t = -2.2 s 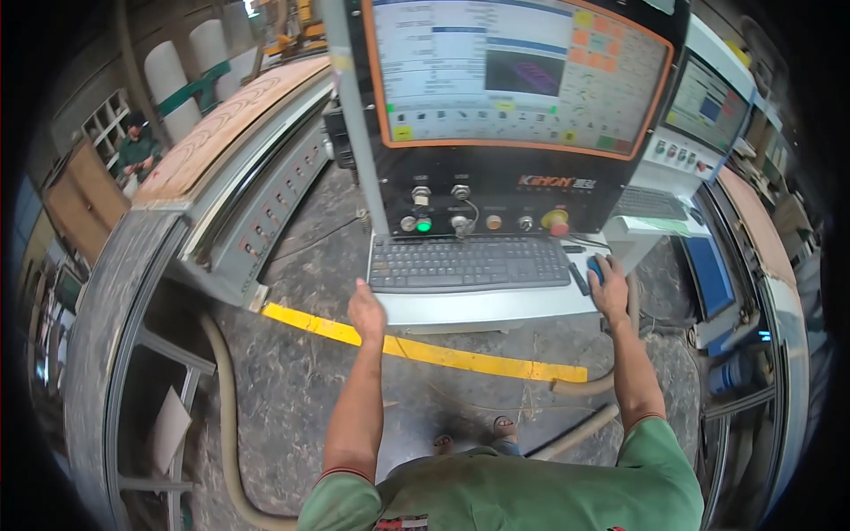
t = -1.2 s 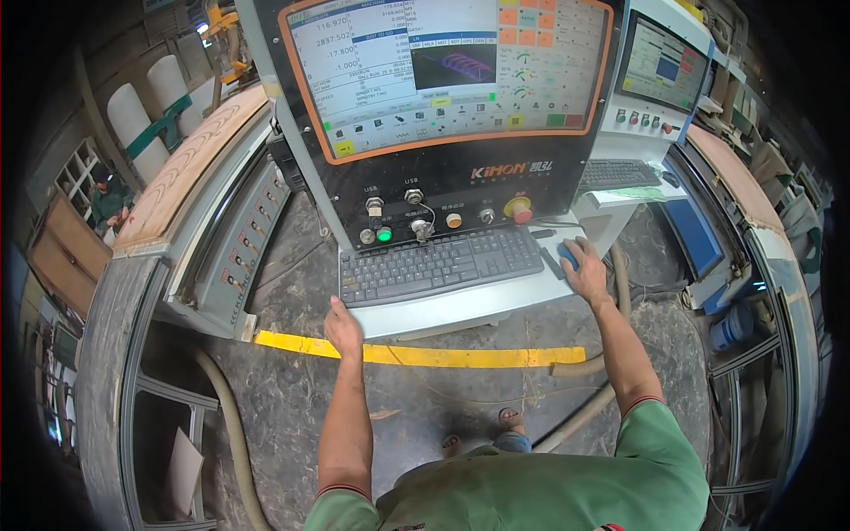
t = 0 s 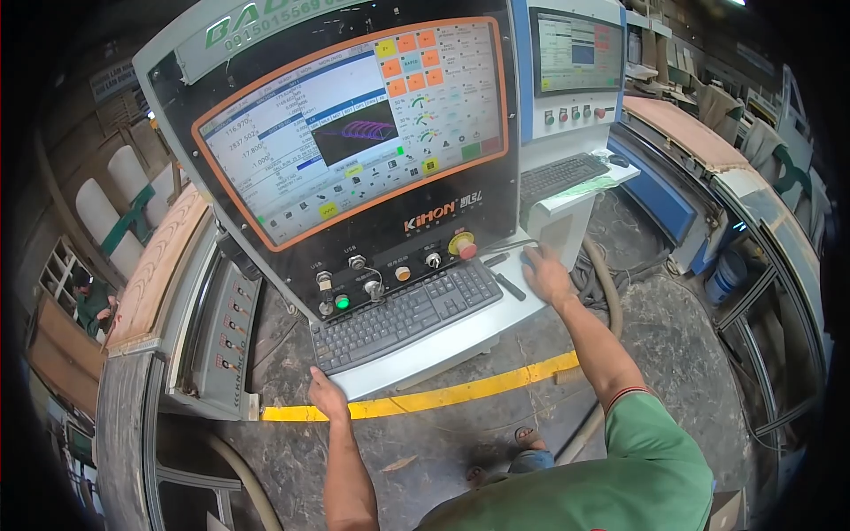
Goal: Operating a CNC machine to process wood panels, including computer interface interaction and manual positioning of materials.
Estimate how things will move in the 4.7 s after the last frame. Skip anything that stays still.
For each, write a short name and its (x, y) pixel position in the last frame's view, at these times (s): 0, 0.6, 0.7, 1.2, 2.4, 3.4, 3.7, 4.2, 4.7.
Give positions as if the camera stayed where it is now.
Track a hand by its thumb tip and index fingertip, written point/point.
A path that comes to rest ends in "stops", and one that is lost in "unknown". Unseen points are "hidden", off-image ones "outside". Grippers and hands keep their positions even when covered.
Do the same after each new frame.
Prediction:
blue computer mouse: (530, 256) (528, 256) (529, 256) (526, 260) (544, 252) stops
left hand: (313, 367)/(324, 377) (313, 369)/(323, 378) (313, 369)/(323, 378) (315, 368)/(329, 378) (325, 363)/(340, 369) stops
right hand: (527, 268)/(528, 248) (526, 270)/(527, 250) (527, 270)/(527, 250) (529, 269)/(528, 251) (541, 256)/(542, 238) stops

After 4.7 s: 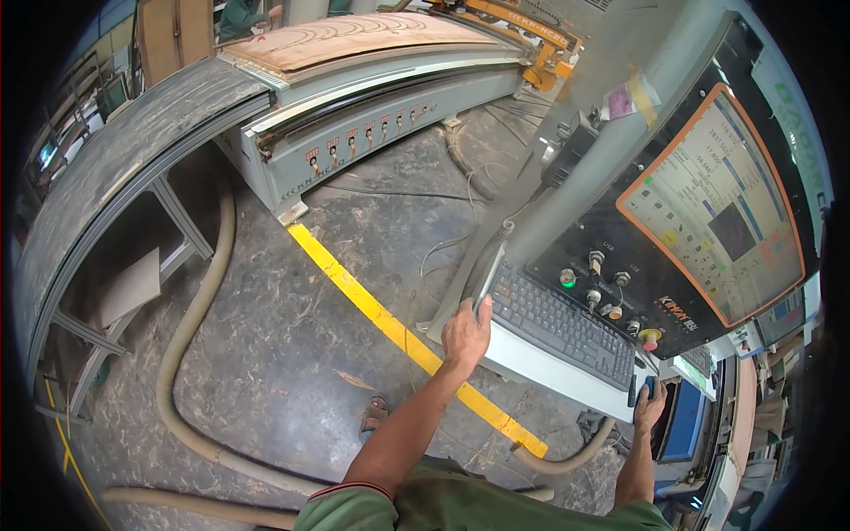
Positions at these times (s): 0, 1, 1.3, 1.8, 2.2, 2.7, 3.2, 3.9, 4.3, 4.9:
left hand: (488, 301)/(471, 305) (463, 298)/(453, 302) (475, 296)/(464, 301) (472, 293)/(461, 301) (476, 298)/(465, 302) (485, 299)/(471, 302) (487, 301)/(474, 304) (487, 300)/(472, 303) (485, 301)/(469, 305) (475, 295)/(464, 302)

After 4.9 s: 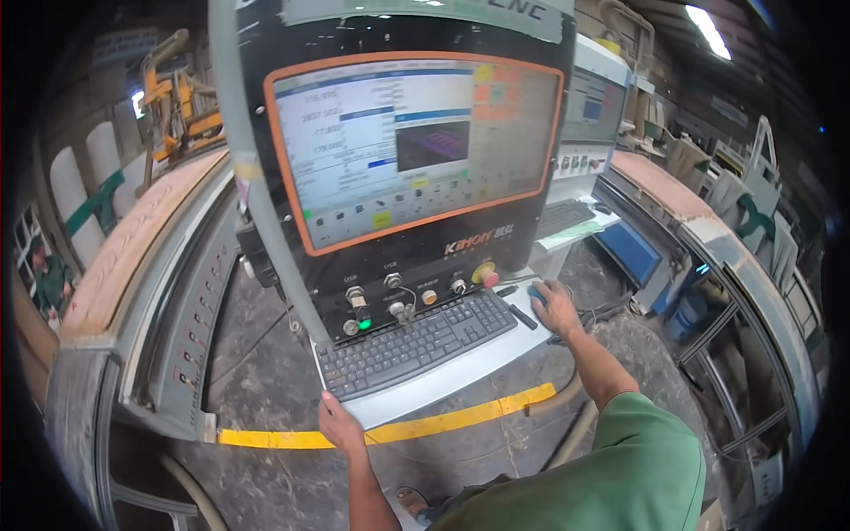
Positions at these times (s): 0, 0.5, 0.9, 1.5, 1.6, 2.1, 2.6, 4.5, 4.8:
blue computer mouse: (538, 295) (530, 295) (528, 295) (529, 292) (540, 292) (558, 286) (578, 297) hidden hidden
left hand: (326, 395)/(331, 401) (320, 397)/(327, 404) (319, 397)/(325, 404) (322, 400)/(330, 406) (327, 394)/(332, 399) (342, 404)/(343, 404) outside (237, 191)/(238, 195) (235, 192)/(236, 195)
right hand: (535, 300)/(535, 283) (532, 302)/(531, 285) (531, 302)/(531, 284) (532, 302)/(532, 285) (538, 299)/(538, 283) (550, 285)/(559, 267) (589, 389)/(597, 389) (283, 111)/(283, 114) (290, 186)/(290, 187)

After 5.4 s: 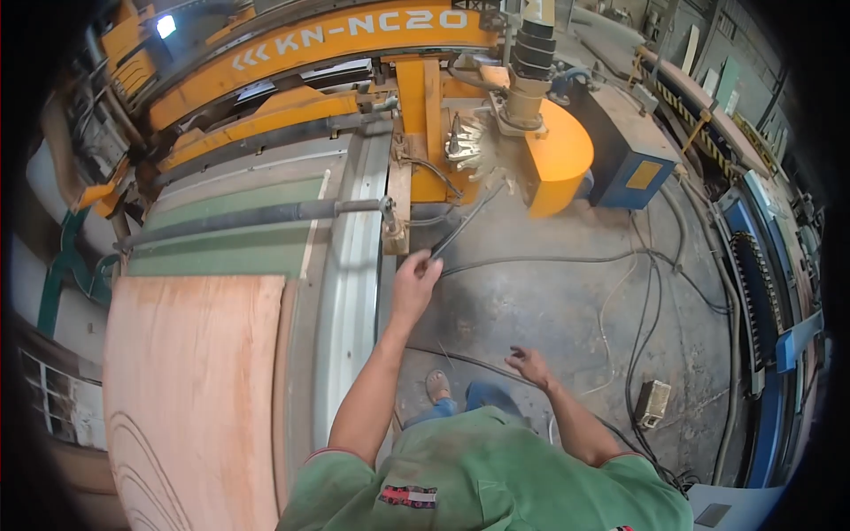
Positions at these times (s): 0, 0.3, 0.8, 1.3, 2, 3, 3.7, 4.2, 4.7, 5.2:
metal tool holder with router bit: (454, 149) (454, 149) (471, 183) (468, 170) (464, 170) (454, 169) (400, 205) (421, 518) outside hidden
left hand: (439, 264)/(428, 255) (445, 162)/(424, 161) (472, 157)/(459, 156) (466, 158)/(456, 158) (463, 158)/(455, 159) (455, 157)/(453, 152) (408, 192)/(408, 199) (395, 516)/(406, 500) outside outside
right hand: (507, 360)/(511, 350) (464, 223)/(474, 216) (449, 238)/(449, 230) (465, 220)/(464, 212) (473, 205)/(474, 197) (456, 209)/(461, 199) (419, 242)/(396, 230) (455, 498)/(407, 510) outside outside

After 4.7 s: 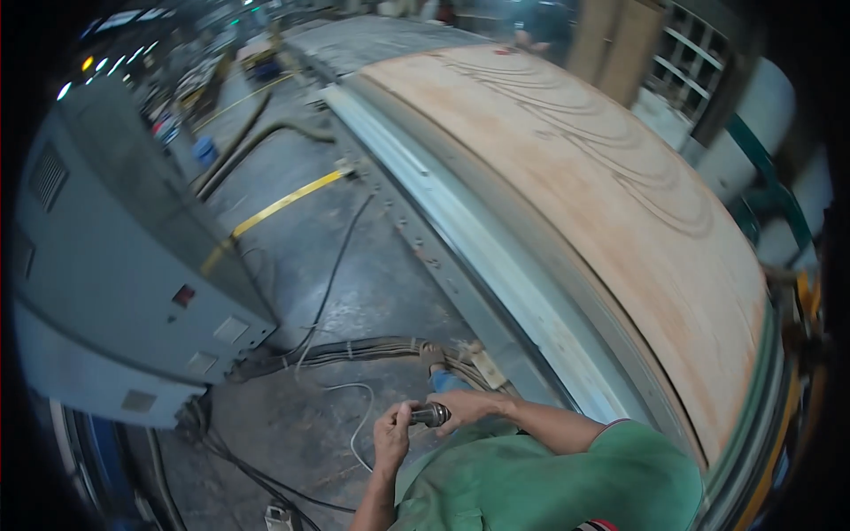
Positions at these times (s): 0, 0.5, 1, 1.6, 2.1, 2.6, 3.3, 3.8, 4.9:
metal tool holder with router bit: (428, 416) (324, 246) (296, 189) (256, 193) (238, 195) (212, 173) (216, 175) (190, 150) (177, 154)
left hand: (406, 403)/(418, 406) (330, 238)/(331, 237) (295, 179)/(297, 182) (243, 214)/(239, 219) (244, 192)/(241, 199) (214, 169)/(214, 175) (217, 169)/(222, 169) (189, 153)/(189, 154) (174, 154)/(177, 157)
right hand: (441, 435)/(434, 412) (326, 255)/(321, 247) (328, 174)/(332, 171) (326, 147)/(332, 149) (300, 131)/(303, 134) (264, 120)/(266, 122) (155, 168)/(154, 173) (116, 205)/(109, 209) (119, 210)/(114, 213)

